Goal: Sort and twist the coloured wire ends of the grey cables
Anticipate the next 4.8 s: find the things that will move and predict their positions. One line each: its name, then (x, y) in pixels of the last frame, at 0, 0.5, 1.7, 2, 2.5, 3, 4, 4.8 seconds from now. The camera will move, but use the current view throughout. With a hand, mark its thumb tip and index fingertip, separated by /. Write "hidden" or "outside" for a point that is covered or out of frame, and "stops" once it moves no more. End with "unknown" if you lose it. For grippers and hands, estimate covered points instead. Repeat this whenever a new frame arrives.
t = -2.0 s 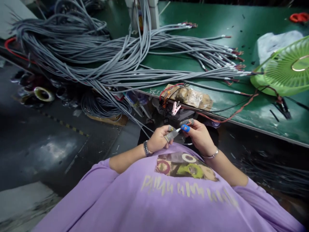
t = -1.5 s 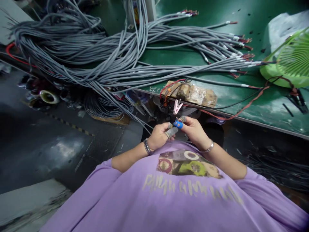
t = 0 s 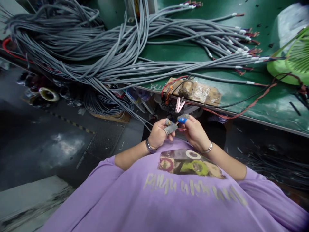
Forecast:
grey cables with coloured wire ends: (176, 125) (174, 127) (172, 122) (174, 122) (176, 120) (175, 123) (176, 120) (175, 118)
left hand: (177, 127)/(172, 129) (179, 129)/(173, 131) (171, 120)/(168, 123) (175, 121)/(170, 123) (178, 118)/(174, 120) (177, 122)/(172, 125) (177, 119)/(171, 122) (175, 117)/(170, 120)
right hand: (181, 117)/(185, 119) (174, 125)/(175, 124) (188, 105)/(184, 113) (185, 99)/(178, 111) (185, 93)/(178, 105) (191, 93)/(176, 105) (190, 92)/(176, 104) (184, 94)/(178, 104)

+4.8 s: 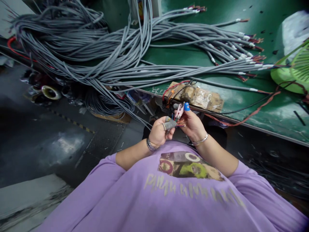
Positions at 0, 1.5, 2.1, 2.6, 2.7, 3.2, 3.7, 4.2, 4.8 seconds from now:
right hand: (186, 100)/(179, 109) (184, 101)/(178, 107) (186, 101)/(177, 110) (185, 99)/(178, 108) (187, 99)/(179, 109) (187, 101)/(180, 110) (185, 99)/(179, 107) (189, 100)/(179, 109) (176, 123)/(176, 123)

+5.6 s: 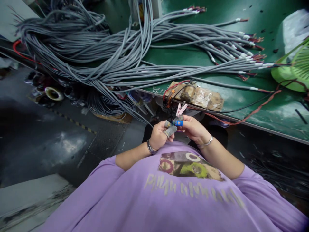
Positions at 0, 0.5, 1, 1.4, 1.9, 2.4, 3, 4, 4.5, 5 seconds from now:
grey cables with coloured wire ends: (174, 126) (175, 119) (176, 121) (175, 125) (174, 123) (174, 125) (169, 123) (173, 126) stops
left hand: (178, 128)/(172, 131) (176, 118)/(170, 122) (178, 120)/(171, 125) (180, 128)/(174, 130) (175, 120)/(174, 128) (178, 128)/(175, 133) (168, 120)/(169, 124) (174, 126)/(172, 131) (171, 123)/(170, 129) (177, 127)/(172, 133)
right hand: (175, 123)/(178, 123) (188, 99)/(178, 109) (189, 99)/(179, 109) (177, 123)/(178, 123) (179, 124)/(179, 121) (173, 122)/(178, 125) (173, 127)/(176, 130) (177, 120)/(178, 121) (174, 125)/(177, 126) (174, 122)/(175, 122)

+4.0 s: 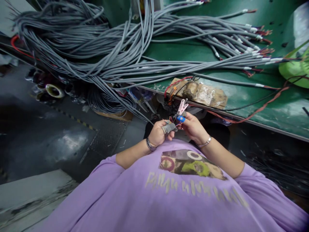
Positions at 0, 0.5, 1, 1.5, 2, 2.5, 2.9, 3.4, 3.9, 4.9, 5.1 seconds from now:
grey cables with coloured wire ends: (174, 124) (173, 124) (174, 125) (175, 126) (176, 120) (177, 121) (177, 123) (178, 120) stops
left hand: (176, 124)/(174, 129) (173, 121)/(171, 127) (179, 125)/(174, 131) (176, 124)/(174, 130) (178, 118)/(175, 123) (180, 120)/(176, 123) (178, 121)/(175, 128) (181, 118)/(178, 123) stops
right hand: (179, 118)/(180, 118) (176, 123)/(178, 124) (176, 120)/(176, 120) (191, 105)/(188, 113) (191, 99)/(181, 109) (191, 95)/(180, 105) (189, 97)/(180, 108) (188, 98)/(181, 105) stops

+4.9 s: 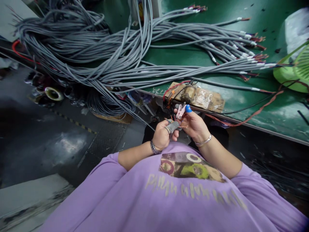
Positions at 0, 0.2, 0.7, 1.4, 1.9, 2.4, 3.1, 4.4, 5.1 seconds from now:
left hand: (178, 122)/(176, 127) (179, 122)/(176, 127) (172, 123)/(171, 126) (176, 123)/(173, 124) (174, 128)/(171, 130) (175, 123)/(171, 129) (174, 126)/(173, 130) (179, 122)/(177, 127) (176, 122)/(174, 128)
right hand: (186, 102)/(178, 107) (185, 103)/(179, 107) (185, 103)/(179, 111) (187, 98)/(180, 108) (182, 118)/(179, 122) (179, 125)/(178, 122) (179, 120)/(179, 120) (187, 103)/(180, 112) (186, 104)/(179, 112)

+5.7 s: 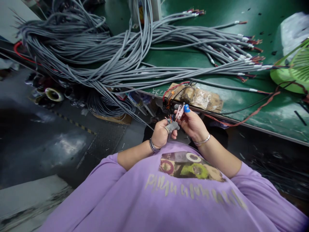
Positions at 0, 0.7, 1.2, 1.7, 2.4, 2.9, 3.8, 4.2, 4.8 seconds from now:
grey cables with coloured wire ends: (174, 122) (173, 121) (173, 119) (173, 120) (171, 120) (174, 121) (161, 118) (161, 118) (172, 126)
left hand: (178, 122)/(176, 127) (175, 122)/(173, 126) (175, 121)/(174, 125) (176, 123)/(175, 125) (174, 124)/(171, 124) (173, 125)/(171, 126) (164, 119)/(165, 123) (165, 117)/(167, 121) (171, 132)/(174, 127)
right hand: (185, 103)/(179, 109) (187, 103)/(179, 111) (185, 100)/(176, 110) (188, 99)/(177, 109) (188, 106)/(183, 113) (185, 100)/(179, 107) (190, 111)/(187, 118) (194, 116)/(192, 120) (225, 116)/(221, 118)

